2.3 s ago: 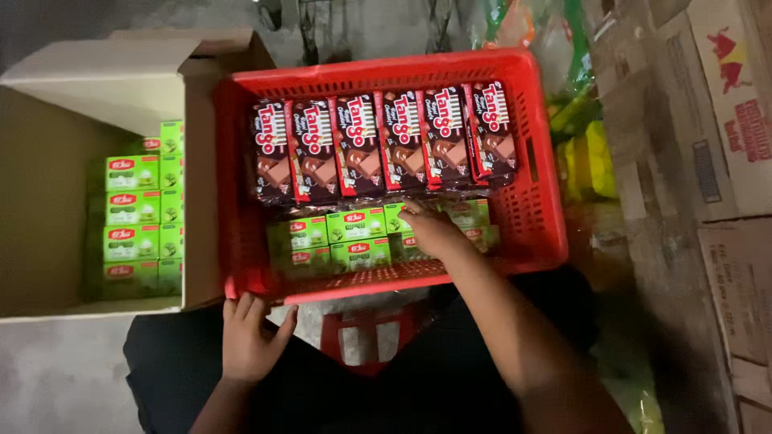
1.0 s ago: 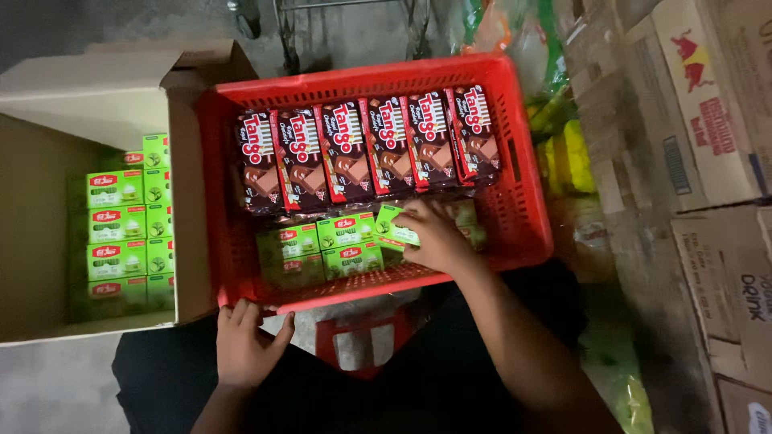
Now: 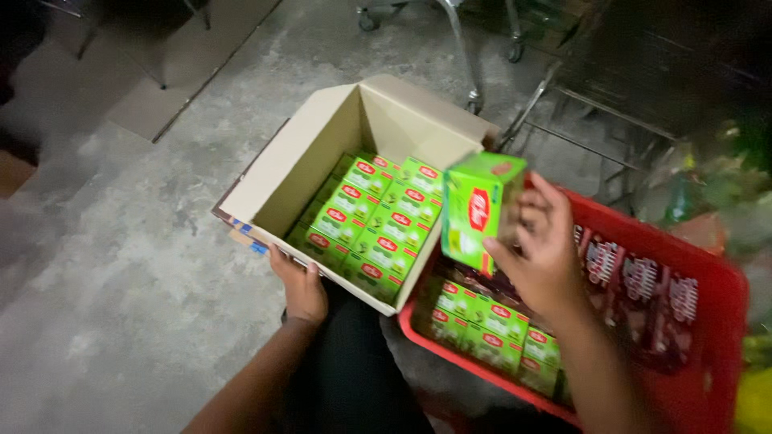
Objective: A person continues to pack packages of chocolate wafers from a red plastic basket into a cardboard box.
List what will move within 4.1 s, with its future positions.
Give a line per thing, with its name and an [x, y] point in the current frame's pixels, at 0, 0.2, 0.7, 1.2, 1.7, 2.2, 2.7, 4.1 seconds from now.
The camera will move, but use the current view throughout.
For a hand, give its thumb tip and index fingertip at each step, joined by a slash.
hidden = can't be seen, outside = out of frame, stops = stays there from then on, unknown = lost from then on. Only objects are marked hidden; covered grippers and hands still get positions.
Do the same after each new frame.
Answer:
green tea box: [480, 211] [405, 140] [371, 141] [376, 148] [384, 157] stops
left hand: [313, 260]/[267, 240] [318, 263]/[269, 242] [313, 265]/[273, 237] [312, 263]/[274, 235] [313, 262]/[274, 236] [318, 269]/[282, 238] [321, 261]/[274, 238] [482, 343]/[453, 350]
right hand: [484, 241]/[534, 181] [408, 186]/[442, 116] [377, 167]/[377, 125] [382, 168]/[374, 129] [376, 184]/[375, 158] [354, 209]/[359, 170] [441, 237]/[430, 237] [525, 338]/[508, 326]

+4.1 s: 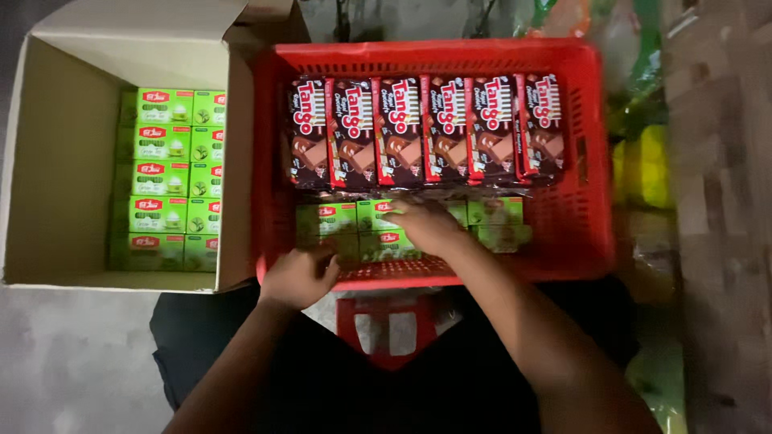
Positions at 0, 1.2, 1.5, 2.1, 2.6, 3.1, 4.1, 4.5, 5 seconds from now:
green tea box: [384, 215] [399, 223] [387, 247] [310, 261] [322, 254] [309, 254] [300, 246] [297, 179] [122, 253]
left hand: [342, 263]/[325, 281] [336, 256]/[314, 290] [322, 278]/[323, 276] [142, 175]/[140, 153] [194, 195]/[149, 148] [166, 169]/[146, 136] [42, 219]/[30, 190] [101, 288]/[49, 289] [95, 284]/[24, 279]
right hand: [408, 224]/[387, 221] [424, 247]/[406, 217] [420, 266]/[398, 220] [355, 270]/[336, 235] [357, 264]/[343, 229] [348, 258]/[328, 232] [340, 269]/[320, 236] [323, 226]/[327, 175] [179, 272]/[132, 243]

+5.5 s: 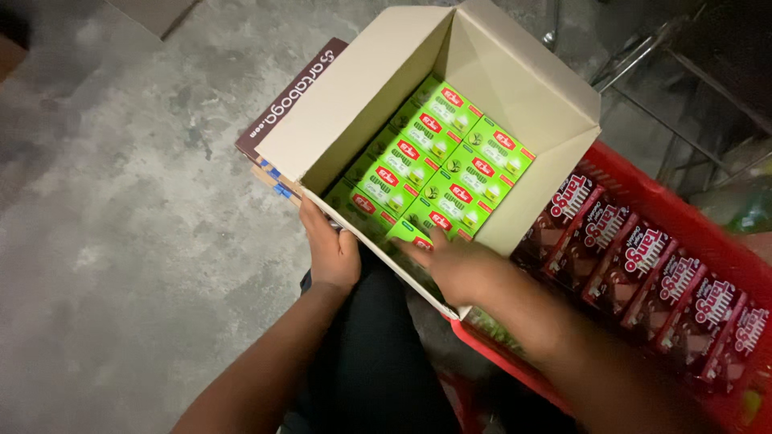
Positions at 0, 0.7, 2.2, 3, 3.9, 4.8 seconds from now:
green tea box: [414, 244] [418, 254] stops
green tea box: hidden hidden [539, 348] [534, 333] [655, 326] [362, 203]
left hand: [345, 228]/[300, 182] [346, 228]/[299, 181] [524, 348]/[479, 343] [544, 345]/[498, 344] [381, 274]/[343, 244] [356, 234]/[304, 188]
right hand: [464, 286]/[401, 245] [444, 259]/[390, 234] [566, 365]/[534, 345] [552, 353]/[554, 324] [643, 386]/[695, 349] [386, 240]/[376, 189]

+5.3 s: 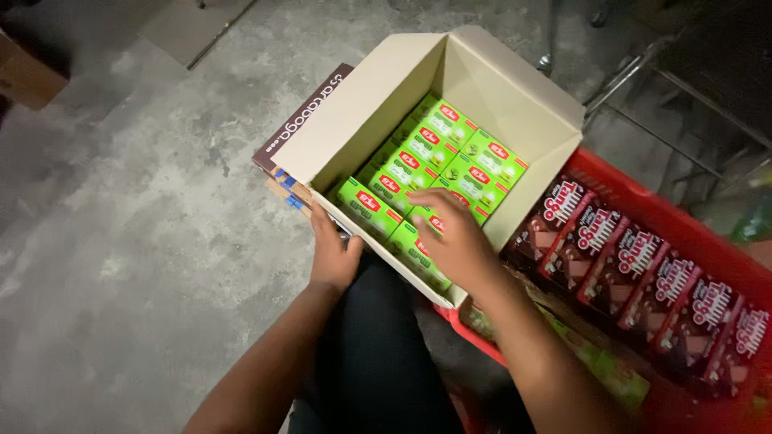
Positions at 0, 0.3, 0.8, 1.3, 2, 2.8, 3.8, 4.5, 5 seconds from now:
green tea box: [531, 311] [531, 311] [531, 311] [530, 310] [493, 296] [571, 346] [458, 192] [438, 221] [439, 217]
left hand: [360, 234]/[314, 192] [349, 234]/[322, 197] [455, 356]/[461, 343] [463, 355]/[469, 322] [455, 351]/[464, 326] [459, 361]/[456, 326] [325, 143]/[334, 148] stops
right hand: [420, 219]/[406, 202] [542, 313]/[531, 306] [603, 394]/[592, 386] [559, 339]/[551, 327] [523, 314]/[515, 306] [599, 394]/[614, 360] [464, 234]/[476, 185] [466, 256]/[423, 206] [456, 260]/[414, 215]

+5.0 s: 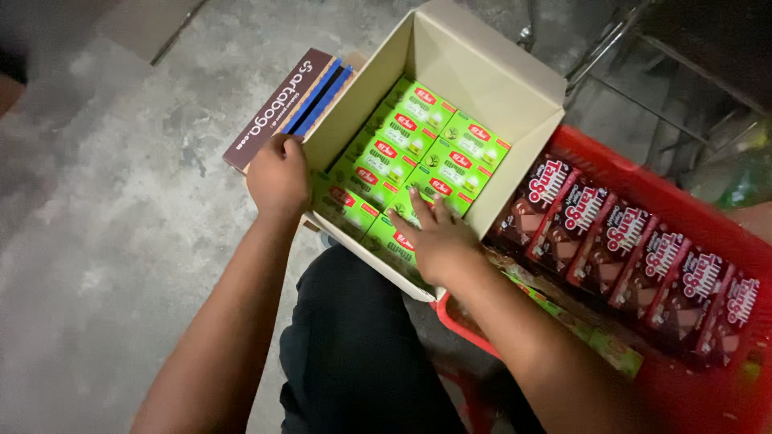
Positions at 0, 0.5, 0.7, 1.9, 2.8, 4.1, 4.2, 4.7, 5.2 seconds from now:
green tea box: [421, 212] [435, 221] stops
green tea box: [472, 302] [472, 302] [472, 302] [480, 297] [638, 327] [361, 175] [362, 174] [358, 179] [358, 179]
left hand: [288, 146]/[304, 146] [285, 142]/[285, 137] [296, 168]/[304, 151] [471, 359]/[458, 336] [275, 114]/[263, 131] [297, 129]/[304, 147] [297, 129]/[305, 148] [298, 129]/[302, 151] [333, 141]/[328, 151]
right hand: [440, 257]/[394, 212] [549, 324]/[536, 313] [560, 356]/[546, 349] [493, 316]/[474, 282] [644, 373]/[666, 301] [357, 209]/[351, 167] [352, 209]/[352, 168] [360, 228]/[349, 181] [607, 372]/[583, 361]

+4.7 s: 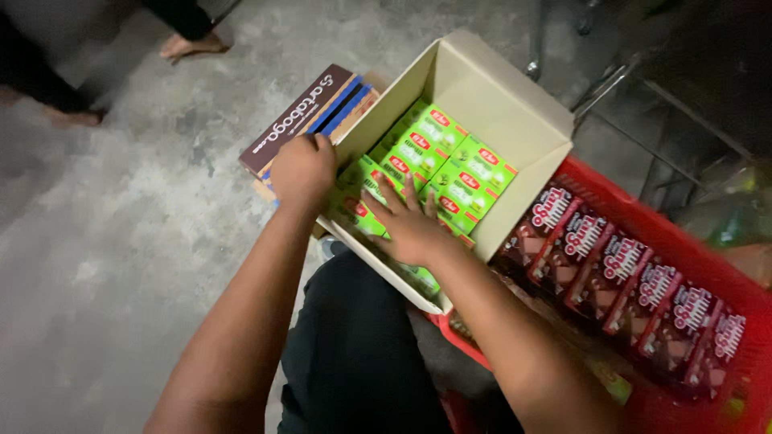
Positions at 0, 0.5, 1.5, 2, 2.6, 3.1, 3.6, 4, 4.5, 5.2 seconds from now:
green tea box: [613, 384] [613, 384] [613, 384] [613, 382] [620, 384] [635, 389] [680, 415] [730, 423] [650, 344] [437, 183]
left hand: [319, 138]/[320, 159] [355, 152]/[349, 161] [507, 362]/[477, 365] [500, 361]/[486, 362] [498, 361]/[480, 360] [494, 362]/[466, 360] [503, 362]/[472, 358] [514, 365]/[489, 358] [364, 266]/[338, 242] [368, 257]/[335, 215]
right hand: [371, 237]/[363, 191] [603, 392]/[580, 380] [574, 386]/[573, 373] [605, 420]/[604, 384] [604, 420]/[605, 382] [631, 417]/[615, 392] [654, 429]/[656, 389] outside/[721, 418] [625, 377]/[677, 349] [443, 212]/[435, 169]

